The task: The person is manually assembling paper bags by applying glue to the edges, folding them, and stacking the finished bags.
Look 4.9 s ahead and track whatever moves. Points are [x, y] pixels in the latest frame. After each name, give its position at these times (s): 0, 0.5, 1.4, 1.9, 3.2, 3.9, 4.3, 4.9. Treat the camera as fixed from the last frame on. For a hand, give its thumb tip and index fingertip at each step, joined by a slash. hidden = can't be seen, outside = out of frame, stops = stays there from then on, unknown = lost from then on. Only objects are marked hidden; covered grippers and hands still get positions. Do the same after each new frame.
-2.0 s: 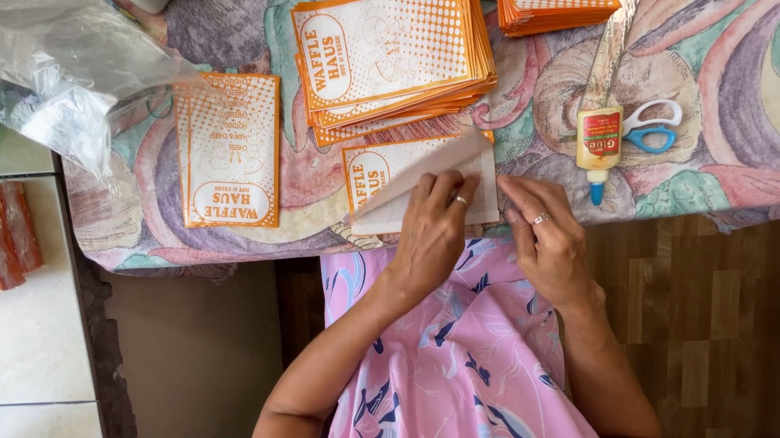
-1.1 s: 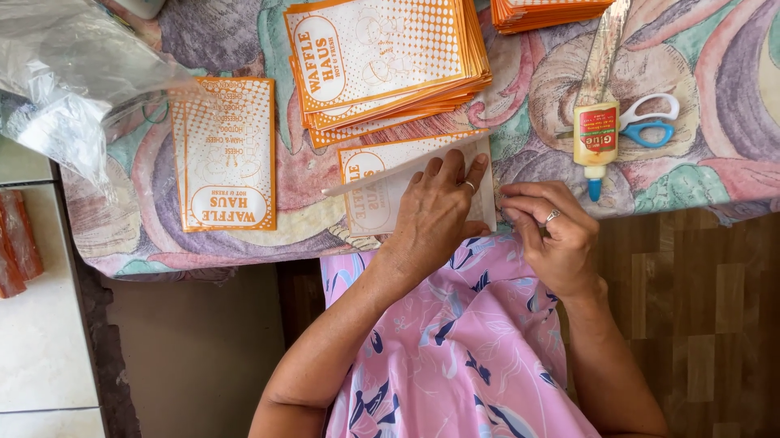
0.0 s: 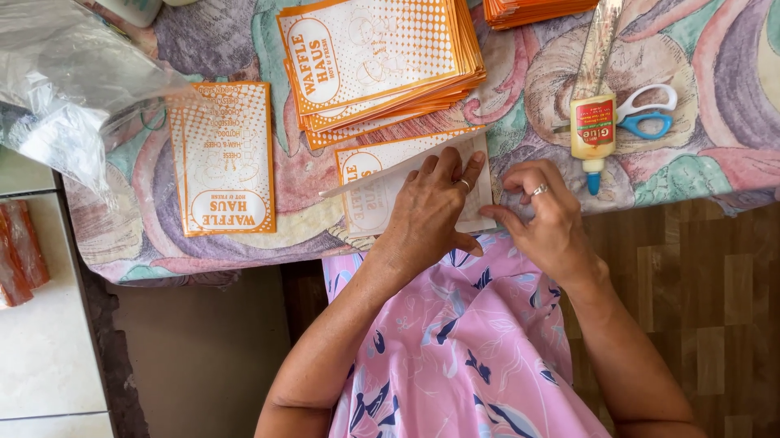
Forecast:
orange and white paper bag: [412, 181] [408, 159] [407, 147] [402, 144] [406, 147] [408, 168] [409, 161] [416, 140]
glue bottle with blue tip: [592, 136] [595, 134] [537, 155] [532, 177] [527, 124] [564, 204] [525, 207] [387, 236]
left hand: [483, 250]/[479, 154] [477, 187]/[472, 145] [469, 204]/[456, 124] [471, 210]/[455, 130] [475, 235]/[457, 134] [472, 218]/[461, 133] [439, 215]/[465, 141] [446, 174]/[463, 146]
right hand: [482, 207]/[505, 190] [580, 141]/[622, 121] [533, 158]/[549, 145] [518, 194]/[530, 165] [516, 125]/[546, 120] [558, 204]/[583, 192] [515, 207]/[534, 197] [384, 237]/[394, 224]

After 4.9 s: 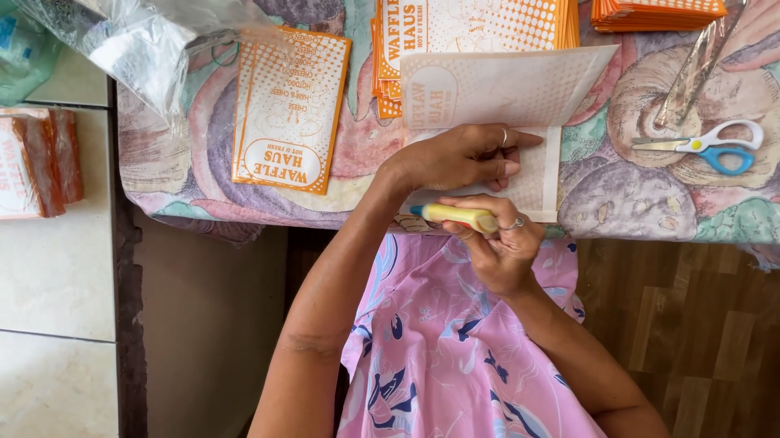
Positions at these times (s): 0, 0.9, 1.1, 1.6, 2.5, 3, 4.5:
orange and white paper bag: [487, 128] [485, 164] [485, 166] [481, 165] [481, 167] [480, 167] [472, 169]
glue bottle with blue tip: [457, 217] [667, 165] stops
left hand: [513, 168]/[534, 144] [438, 223]/[439, 221] [420, 212]/[429, 210] [419, 211]/[427, 209] [423, 211]/[427, 204] [427, 208]/[426, 204] [428, 154]/[426, 112]
right hand: [445, 219]/[458, 208] [595, 192]/[581, 199] [551, 208]/[538, 214] [547, 209]/[541, 215] [551, 204]/[545, 209] [547, 201]/[542, 199] [551, 213]/[549, 135]

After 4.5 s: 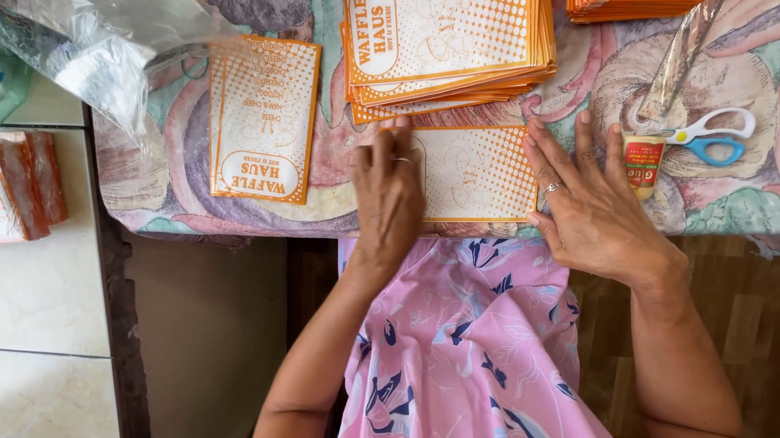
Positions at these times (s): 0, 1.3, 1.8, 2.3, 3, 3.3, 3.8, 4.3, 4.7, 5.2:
orange and white paper bag: [453, 174] [468, 213] [292, 131] [274, 121] stops
orange and white paper bag: [441, 27] [433, 16] [460, 145] [466, 188] [481, 180] [479, 183] [477, 167] [472, 157] [468, 158] [465, 157]
glue bottle with blue tip: [642, 164] [642, 164] [642, 164] [642, 164] [642, 164] [642, 164] [642, 164] [655, 156] [608, 153] [608, 136]
left hand: [408, 160]/[403, 118] [421, 234]/[445, 206] [266, 140]/[260, 98] [370, 184]/[367, 176] [466, 216]/[453, 216] [461, 198]/[458, 202] [499, 213]/[492, 202] [514, 170]/[489, 176] [515, 183]/[486, 159] [515, 189]/[493, 139]
right hand: [535, 216]/[527, 138] [504, 76]/[492, 30] [549, 159]/[541, 159] [520, 242]/[529, 203] [590, 211]/[567, 213] [566, 206]/[532, 203] [621, 182]/[617, 154] [633, 162]/[674, 145] [590, 151]/[621, 143] [591, 133]/[619, 127]

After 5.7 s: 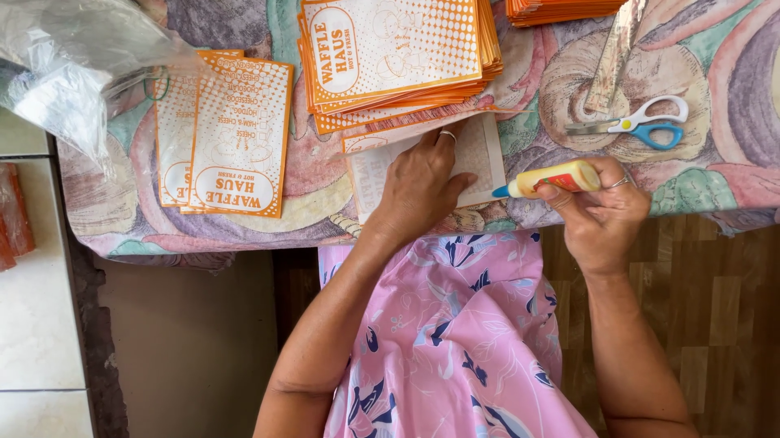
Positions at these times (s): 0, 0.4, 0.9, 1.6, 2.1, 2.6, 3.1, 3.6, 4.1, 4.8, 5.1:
orange and white paper bag: [423, 161] [423, 158] [428, 160] [425, 163] [423, 163] [424, 163] [426, 163] [430, 165] [429, 165] [429, 166] [432, 211]
glue bottle with blue tip: [551, 181] [448, 206] [555, 161] [576, 159] stops
left hand: [473, 178]/[448, 155] [459, 134]/[454, 165] [468, 201]/[475, 193] [376, 220]/[382, 216] [378, 220]/[381, 216] [379, 223]/[380, 214] [397, 215]/[380, 215] [476, 188]/[465, 140] [416, 151]/[404, 114] [452, 225]/[430, 175] [399, 234]/[405, 224]
right hand: [542, 181]/[566, 175] [437, 210]/[452, 199] [560, 162]/[596, 117] [488, 196]/[481, 199] [492, 191]/[483, 195] [497, 188]/[486, 171] [513, 223]/[477, 115] [496, 195]/[475, 115] [492, 200]/[474, 114] [491, 209]/[479, 115] [452, 98]/[463, 58]

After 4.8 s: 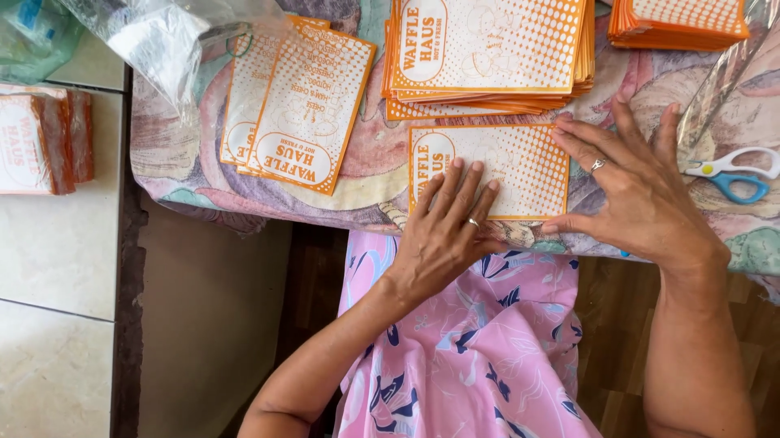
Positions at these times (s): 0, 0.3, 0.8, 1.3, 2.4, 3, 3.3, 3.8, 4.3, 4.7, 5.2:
orange and white paper bag: [489, 172] [487, 218] [314, 116] [305, 130] stops
orange and white paper bag: [486, 40] [486, 40] [501, 110] [510, 176] [518, 182] [506, 180] [503, 182] [504, 184] [507, 183] stops
left hand: [504, 236]/[494, 182] [454, 235]/[463, 226] [291, 119]/[264, 93] [485, 205]/[481, 206] [476, 198]/[489, 184] [437, 205]/[434, 202] [441, 209]/[442, 201] [443, 217]/[440, 204] [437, 225]/[435, 206] [439, 220]/[435, 208] [436, 228]/[434, 209]
right hand: [549, 228]/[558, 130] [538, 107]/[563, 69] [551, 138]/[550, 135] [545, 220]/[580, 174] [516, 240]/[498, 219] [453, 248]/[441, 225] [446, 249]/[433, 225] [448, 250]/[432, 226] [449, 249]/[432, 227] [449, 249]/[431, 226] [464, 254]/[444, 229]

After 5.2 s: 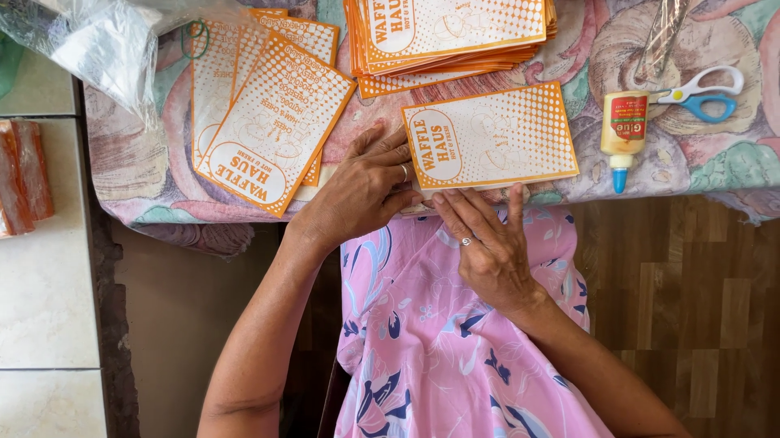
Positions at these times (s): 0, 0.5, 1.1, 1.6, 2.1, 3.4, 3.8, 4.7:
orange and white paper bag: [490, 136] [487, 141] [495, 139] [495, 141] [494, 143] [468, 106] [472, 107] [468, 113]
glue bottle with blue tip: [624, 131] [624, 131] [624, 131] [624, 131] [624, 131] [655, 95] [610, 111] [607, 99]
left hand: [427, 201]/[420, 184] [421, 200]/[425, 172] [424, 200]/[428, 130] [432, 194]/[431, 142] [430, 198]/[426, 132] [518, 162]/[496, 129] [524, 168]/[510, 94] [525, 171]/[512, 98]
right hand: [459, 221]/[435, 197] [551, 208]/[546, 180] [478, 216]/[461, 195] [438, 225]/[410, 203] [521, 217]/[543, 182] [646, 107]/[683, 79] [602, 111]/[624, 96] [593, 94]/[620, 90]

